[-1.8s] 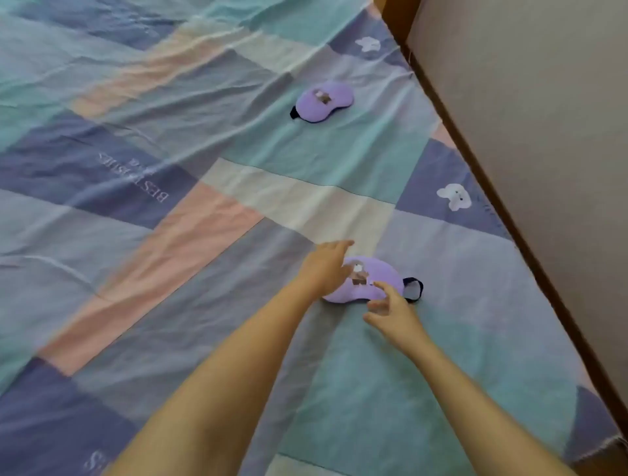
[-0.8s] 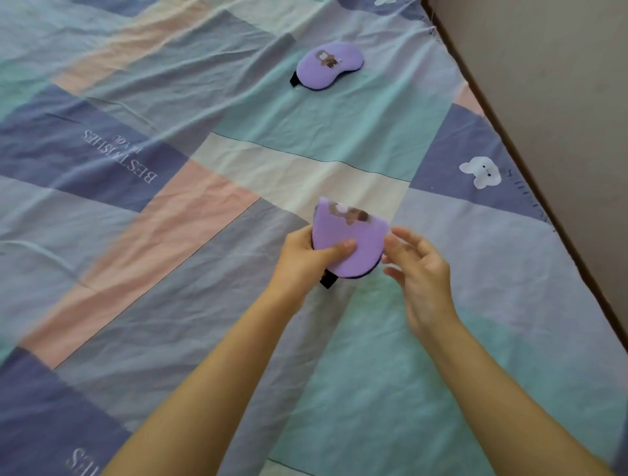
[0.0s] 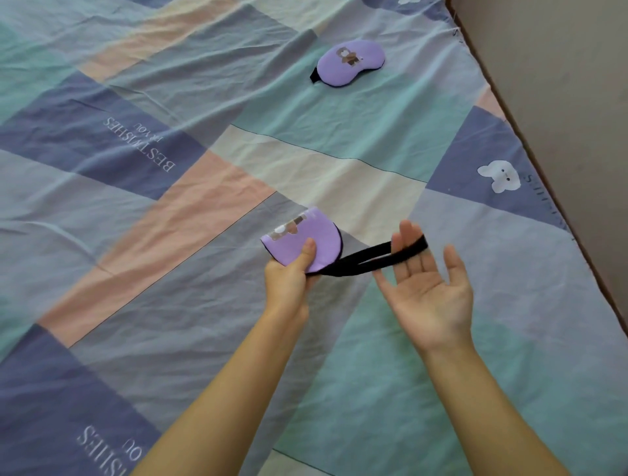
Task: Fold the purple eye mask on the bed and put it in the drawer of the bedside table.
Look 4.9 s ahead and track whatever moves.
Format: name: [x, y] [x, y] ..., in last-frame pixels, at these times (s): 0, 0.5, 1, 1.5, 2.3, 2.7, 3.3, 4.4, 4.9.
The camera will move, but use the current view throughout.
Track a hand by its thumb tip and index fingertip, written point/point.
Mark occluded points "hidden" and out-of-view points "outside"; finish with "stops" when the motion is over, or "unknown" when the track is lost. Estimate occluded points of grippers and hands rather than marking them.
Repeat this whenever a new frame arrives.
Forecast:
purple eye mask: [303, 240] [281, 235] [319, 259] [322, 273] [288, 272] outside hidden hidden outside
left hand: [313, 242]/[310, 239] [291, 235]/[287, 233] [325, 262]/[322, 249] [310, 259]/[329, 260] [265, 261]/[274, 248] outside unknown
right hand: [439, 242]/[415, 225] [390, 286]/[378, 314] [333, 292]/[353, 238] [321, 306]/[324, 259] [282, 292]/[274, 262] outside unknown

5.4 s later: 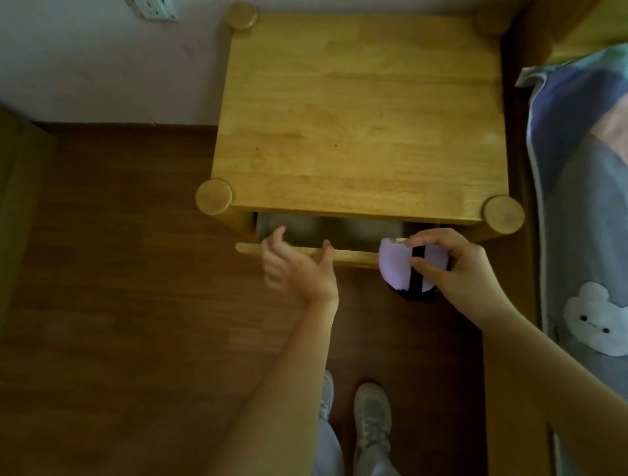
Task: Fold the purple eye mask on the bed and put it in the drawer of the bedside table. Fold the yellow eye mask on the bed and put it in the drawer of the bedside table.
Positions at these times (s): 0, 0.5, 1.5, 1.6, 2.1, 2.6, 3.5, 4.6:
purple eye mask: [412, 265] [402, 253] stops
wooden bedside table drawer: [348, 245] [345, 261] [344, 241] stops
left hand: [327, 241]/[283, 228] [342, 246]/[342, 219] [344, 256]/[337, 251] [368, 249]/[362, 243] outside outside outside outside
right hand: [415, 260]/[408, 244] [411, 249]/[404, 233] [416, 256]/[416, 228] [455, 262]/[454, 227] outside outside outside outside

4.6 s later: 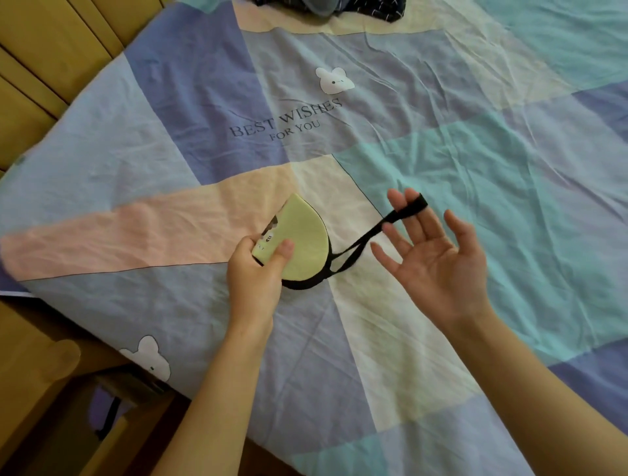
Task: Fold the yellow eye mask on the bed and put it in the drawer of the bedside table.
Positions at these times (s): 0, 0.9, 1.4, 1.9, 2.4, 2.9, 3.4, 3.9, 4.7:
yellow eye mask: [295, 242] [308, 241] [311, 263] [315, 275] [330, 237] [331, 237] [313, 262] [326, 262] [376, 281]
left hand: [291, 237]/[280, 238] [297, 238]/[291, 237] [304, 263]/[300, 260] [309, 276]/[302, 273] [330, 238]/[319, 225] [334, 235]/[312, 219] [309, 262]/[289, 250] [323, 261]/[305, 248] [385, 240]/[379, 244]
right hand: [435, 209]/[400, 193] [481, 237]/[445, 239] [489, 240]/[446, 247] [425, 271]/[381, 261] [403, 254]/[407, 208] [386, 258]/[388, 266] [478, 244]/[460, 231] [400, 265]/[415, 222] [377, 311]/[371, 270]

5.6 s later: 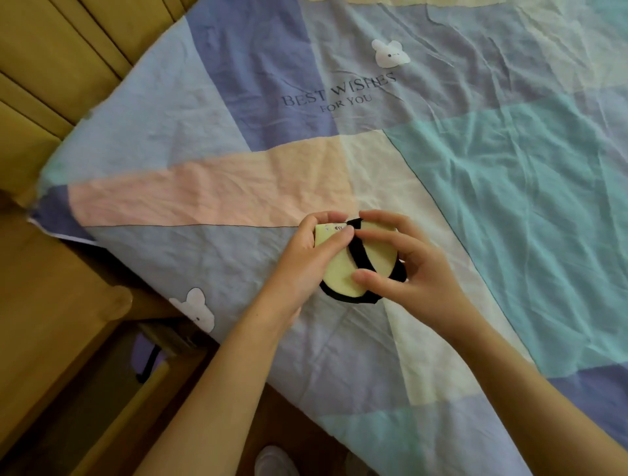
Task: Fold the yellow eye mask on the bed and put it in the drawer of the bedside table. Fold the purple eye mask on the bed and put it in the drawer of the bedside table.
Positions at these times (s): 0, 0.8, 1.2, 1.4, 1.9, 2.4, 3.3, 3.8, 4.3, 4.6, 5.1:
yellow eye mask: [357, 261] [82, 445] [75, 440] [86, 423] [103, 421] [88, 428] [88, 428] hidden hidden hidden hidden
left hand: [351, 228]/[350, 217] [34, 471]/[9, 447] [19, 473]/[2, 451] [23, 470]/[25, 448] [33, 473]/[44, 467] [25, 475]/[24, 472] unknown
right hand: [355, 269]/[352, 234] [81, 438]/[63, 418] [74, 433]/[64, 420] [84, 419]/[73, 409] [110, 417]/[85, 405] [68, 424]/[62, 415] unknown

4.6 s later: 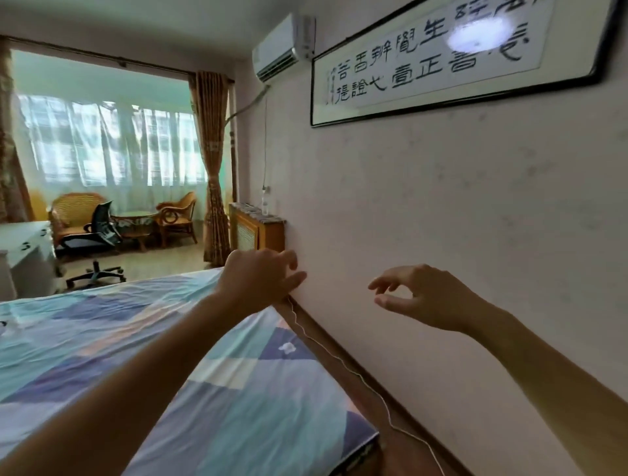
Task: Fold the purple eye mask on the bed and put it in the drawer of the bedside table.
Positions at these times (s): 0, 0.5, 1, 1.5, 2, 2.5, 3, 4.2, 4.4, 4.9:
purple eye mask: [223, 326] [223, 326] [223, 326] [223, 326] [223, 326] [223, 326] [223, 326] [215, 311] [215, 311] [220, 318]
left hand: [308, 269]/[295, 258] [373, 240]/[359, 236] [393, 234]/[382, 232] [329, 248]/[320, 249] [293, 238]/[286, 238] [259, 258]/[250, 258] [229, 312]/[222, 320] [216, 301]/[213, 303] [215, 303]/[212, 306] [220, 309]/[218, 310]
right hand: [372, 299]/[366, 289] [419, 242]/[413, 239] [425, 230]/[420, 229] [353, 239]/[348, 239] [306, 233]/[302, 234] [263, 248]/[257, 249] [231, 297]/[221, 300] [226, 300]/[222, 300] [229, 297]/[228, 297] [218, 299]/[211, 301]

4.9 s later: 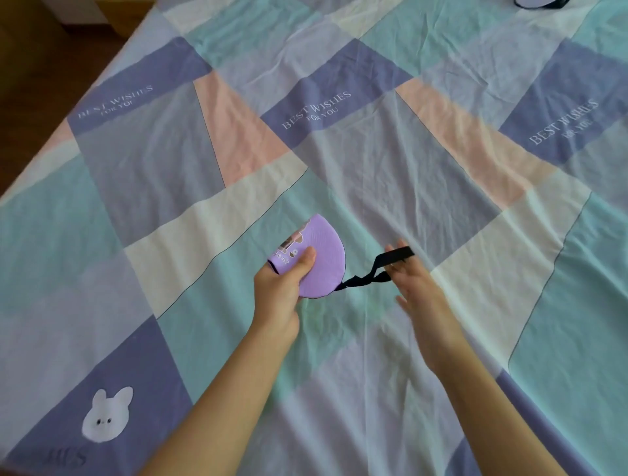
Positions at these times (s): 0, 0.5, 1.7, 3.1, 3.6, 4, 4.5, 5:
right hand: [398, 273]/[391, 240] [361, 285]/[370, 243] [322, 296]/[345, 238] unknown

